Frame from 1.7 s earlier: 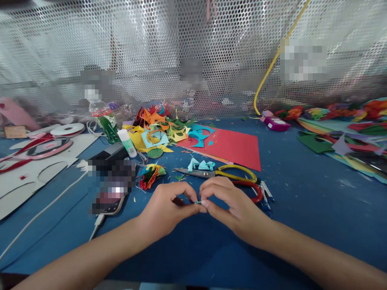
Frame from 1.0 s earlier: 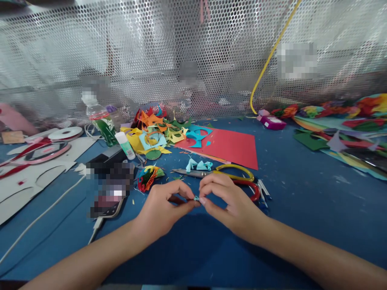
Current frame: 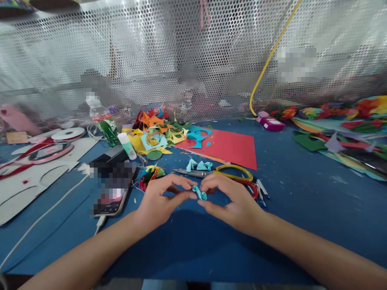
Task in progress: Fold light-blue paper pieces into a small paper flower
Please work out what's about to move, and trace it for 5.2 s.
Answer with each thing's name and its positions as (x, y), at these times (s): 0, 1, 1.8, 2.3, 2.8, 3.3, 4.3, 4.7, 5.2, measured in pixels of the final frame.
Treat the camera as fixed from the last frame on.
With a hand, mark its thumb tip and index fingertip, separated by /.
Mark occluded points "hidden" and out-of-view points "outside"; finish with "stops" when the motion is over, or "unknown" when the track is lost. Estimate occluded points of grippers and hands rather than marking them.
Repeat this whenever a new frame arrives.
left hand: (193, 193)/(189, 190) (198, 201)/(201, 196) (193, 201)/(196, 188) (194, 200)/(196, 184) (198, 197)/(188, 193) (196, 193)/(188, 187) (194, 189)/(190, 184) (192, 188)/(192, 176) (193, 191)/(192, 179)
right hand: (202, 200)/(202, 195) (199, 206)/(209, 200) (206, 201)/(196, 196) (202, 195)/(200, 198) (202, 195)/(201, 199) (203, 189)/(201, 193) (203, 190)/(202, 193) (202, 188)/(202, 191) (202, 192)/(202, 195)

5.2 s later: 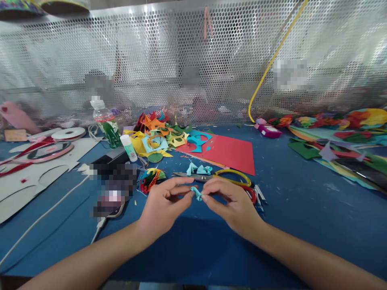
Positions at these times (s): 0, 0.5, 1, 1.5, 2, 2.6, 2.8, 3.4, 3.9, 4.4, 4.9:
light-blue folded paper flower: (197, 193) (199, 199) (201, 200) (199, 200) (197, 189) (206, 172) (211, 163) (207, 167) (207, 169) (205, 171) (202, 171)
left hand: (195, 194)/(194, 182) (198, 198)/(195, 193) (196, 201)/(202, 204) (201, 209)/(196, 199) (194, 198)/(193, 191) (183, 181)/(184, 173) (175, 173)/(178, 169) (187, 190)/(190, 186) (187, 184)/(185, 176) unknown
right hand: (204, 195)/(204, 198) (204, 199)/(204, 201) (204, 198)/(202, 201) (202, 199)/(202, 201) (203, 193)/(200, 182) (208, 174)/(205, 171) (213, 162)/(213, 161) (211, 165)/(211, 161) (210, 173)/(209, 167) (205, 173)/(203, 168) (206, 177)/(200, 170)

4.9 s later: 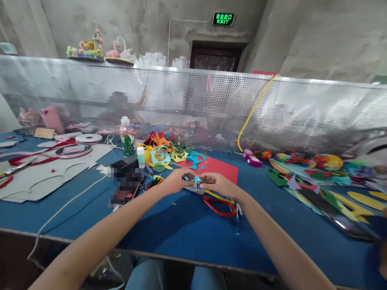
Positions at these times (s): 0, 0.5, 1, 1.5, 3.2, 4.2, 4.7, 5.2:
light-blue folded paper flower: (197, 181) (196, 188) (199, 193) (195, 183) (212, 175) (201, 182) stops
left hand: (195, 184)/(196, 178) (192, 188)/(195, 186) (197, 193)/(197, 189) (196, 185)/(196, 190) unknown
right hand: (199, 185)/(196, 181) (198, 190)/(195, 187) (202, 188)/(195, 187) (197, 185)/(196, 185) (208, 173)/(208, 175) (205, 178)/(205, 182) (206, 178)/(204, 182) (200, 183)/(199, 184)

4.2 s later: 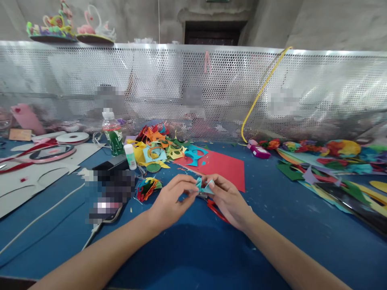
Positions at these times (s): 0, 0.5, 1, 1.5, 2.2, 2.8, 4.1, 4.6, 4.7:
light-blue folded paper flower: (203, 187) (202, 190) (201, 186) (197, 197) (198, 196) (199, 201) (199, 193) stops
left hand: (195, 194)/(198, 191) (198, 189)/(193, 186) (194, 190)/(196, 182) (191, 193)/(198, 184) (195, 201)/(199, 190) (196, 203)/(202, 191) (198, 191)/(202, 193) stops
right hand: (208, 182)/(208, 186) (209, 182)/(207, 186) (201, 186)/(200, 188) (196, 194)/(199, 196) (194, 194)/(197, 194) (193, 200)/(196, 200) (201, 189)/(204, 192) stops

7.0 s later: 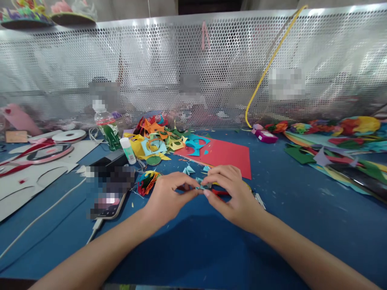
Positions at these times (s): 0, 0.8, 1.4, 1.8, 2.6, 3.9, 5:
left hand: (202, 190)/(200, 190) (201, 193)/(199, 196) (195, 184)/(193, 178) (201, 196)/(201, 192) (203, 192)/(198, 180) (200, 189)/(198, 186) (198, 192)/(203, 174)
right hand: (207, 189)/(203, 187) (216, 185)/(207, 174) (210, 191)/(206, 181) (209, 191)/(219, 194) (206, 195)/(213, 203) (205, 192)/(205, 195) (207, 187)/(205, 185)

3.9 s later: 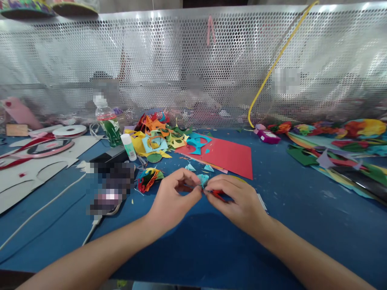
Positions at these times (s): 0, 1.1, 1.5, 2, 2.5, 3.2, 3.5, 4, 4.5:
light-blue folded paper flower: (203, 180) (204, 182) (206, 186) (214, 194) (210, 193) (206, 187) (208, 186) (207, 186) (205, 190)
left hand: (201, 188)/(199, 184) (199, 191)/(205, 172) (205, 193)/(206, 172) (212, 195)/(205, 180) (205, 196)/(202, 184) (202, 189)/(201, 181) (209, 203)/(208, 185) (202, 188)/(203, 179) (201, 189)/(205, 170)
right hand: (207, 191)/(207, 194) (209, 186)/(207, 184) (217, 183)/(208, 188) (226, 199)/(219, 199) (224, 203)/(214, 194) (218, 193)/(216, 182) (217, 186)/(216, 178) (211, 189)/(210, 180) (207, 187)/(209, 190)

